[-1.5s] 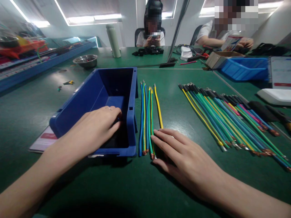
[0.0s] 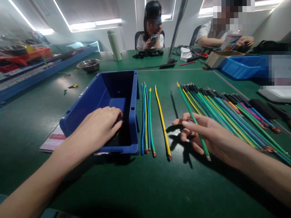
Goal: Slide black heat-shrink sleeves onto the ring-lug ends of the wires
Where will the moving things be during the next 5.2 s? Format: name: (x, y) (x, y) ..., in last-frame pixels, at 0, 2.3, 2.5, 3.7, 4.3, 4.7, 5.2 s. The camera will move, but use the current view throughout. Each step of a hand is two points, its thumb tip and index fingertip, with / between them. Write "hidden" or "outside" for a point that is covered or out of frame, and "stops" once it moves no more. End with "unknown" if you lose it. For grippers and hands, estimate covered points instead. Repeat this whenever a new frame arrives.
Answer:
green-yellow wire with silver end: (194, 120) hidden (198, 128) (192, 152) (191, 155) (185, 155) (179, 158)
black heat-shrink sleeve: hidden (117, 99) (140, 127) (157, 145) (158, 147) (160, 149) (165, 155)
left hand: (119, 120)/(119, 124) (120, 106)/(119, 97) (132, 122)/(137, 114) (158, 144)/(151, 152) (157, 146)/(153, 153) (158, 152)/(157, 156) (164, 163)/(162, 163)

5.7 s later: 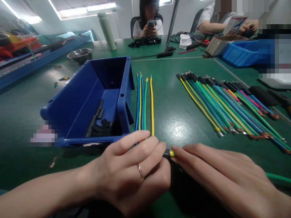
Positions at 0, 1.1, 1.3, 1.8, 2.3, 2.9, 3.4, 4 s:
green-yellow wire with silver end: (173, 154) (180, 153) (181, 153) (181, 155) (182, 155) (179, 153) (187, 149) (187, 152)
black heat-shrink sleeve: (166, 153) (168, 150) (168, 150) (167, 151) (168, 152) (165, 152) (167, 145) (168, 146)
left hand: (160, 168)/(166, 158) (160, 145)/(159, 143) (160, 145)/(157, 144) (162, 143)/(154, 146) (161, 141)/(153, 146) (148, 139)/(152, 147) (149, 140)/(155, 138) (153, 140)/(157, 141)
right hand: (198, 163)/(173, 154) (194, 156)/(174, 145) (190, 154)/(173, 147) (188, 154)/(174, 148) (186, 154)/(173, 148) (178, 157)/(179, 164) (186, 151)/(173, 146) (184, 151)/(175, 148)

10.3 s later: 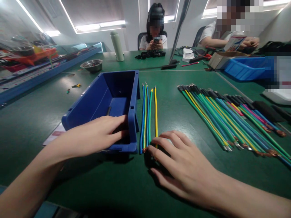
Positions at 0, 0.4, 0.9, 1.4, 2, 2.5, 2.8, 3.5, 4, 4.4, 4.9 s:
green-yellow wire with copper end: (150, 120) (150, 120) (151, 120) (173, 122) (184, 134) (206, 133) (212, 127) (217, 119) (194, 132) (193, 134) (203, 146)
black heat-shrink sleeve: hidden hidden hidden hidden hidden hidden hidden (129, 112) (143, 124) (146, 127) (152, 134)
left hand: (131, 131)/(134, 132) (128, 133)/(134, 133) (127, 134)/(130, 138) (124, 131)/(123, 138) (121, 131)/(121, 136) unknown
right hand: (152, 163)/(147, 153) (154, 151)/(148, 153) (158, 148)/(151, 147) (185, 143)/(171, 128) (191, 153)/(170, 132) (192, 124)/(184, 120) (208, 112)/(191, 120) (210, 116)/(198, 126) (187, 137)/(189, 144) (188, 138)/(187, 143) (191, 145)/(188, 147)

